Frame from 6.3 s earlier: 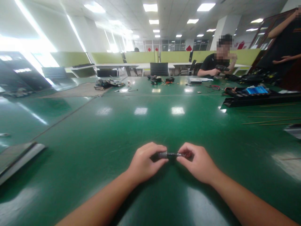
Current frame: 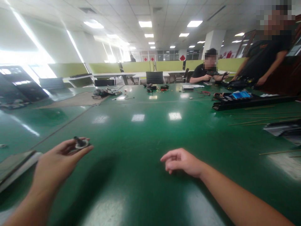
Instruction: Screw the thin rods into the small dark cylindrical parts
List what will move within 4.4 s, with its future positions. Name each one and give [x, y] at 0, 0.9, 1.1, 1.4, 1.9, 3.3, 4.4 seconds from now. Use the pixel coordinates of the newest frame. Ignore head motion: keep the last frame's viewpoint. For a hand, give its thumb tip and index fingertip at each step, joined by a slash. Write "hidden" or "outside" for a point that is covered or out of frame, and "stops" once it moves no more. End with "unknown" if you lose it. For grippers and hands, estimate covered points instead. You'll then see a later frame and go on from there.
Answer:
small dark cylindrical part: [82, 144] [157, 158] stops
left hand: [94, 144]/[87, 141] [160, 162]/[161, 155] stops
right hand: [166, 168]/[162, 162] [167, 163]/[164, 154] [166, 164]/[164, 157] [166, 163]/[163, 158] [167, 164]/[163, 159] [165, 162]/[163, 162] [164, 161]/[163, 161]

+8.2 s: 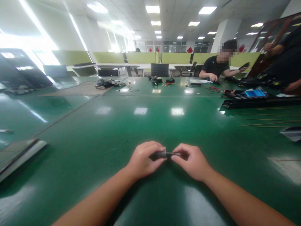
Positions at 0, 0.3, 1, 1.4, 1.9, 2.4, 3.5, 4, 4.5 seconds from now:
small dark cylindrical part: [162, 154] [161, 154] [160, 152] [159, 151] [159, 151] [159, 151] [124, 133] [94, 151] [25, 192]
left hand: [164, 158]/[165, 152] [164, 157]/[165, 151] [164, 157]/[165, 150] [163, 155]/[164, 149] [162, 155]/[163, 148] [162, 155]/[163, 148] [131, 136]/[127, 131] unknown
right hand: [172, 156]/[173, 155] [174, 156]/[173, 156] [175, 155]/[175, 156] [176, 154]/[177, 155] [176, 154]/[177, 154] [176, 153]/[177, 154] [172, 153]/[172, 153] [170, 156]/[170, 155] [167, 171]/[166, 163]

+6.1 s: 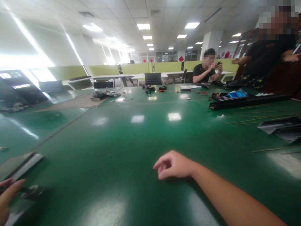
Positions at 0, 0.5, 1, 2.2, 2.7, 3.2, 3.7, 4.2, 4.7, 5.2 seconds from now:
small dark cylindrical part: [33, 192] hidden hidden [154, 162] stops
right hand: [159, 182]/[153, 171] [159, 181]/[153, 171] [158, 177]/[153, 165] [164, 164]/[159, 158] [163, 162]/[158, 160] stops

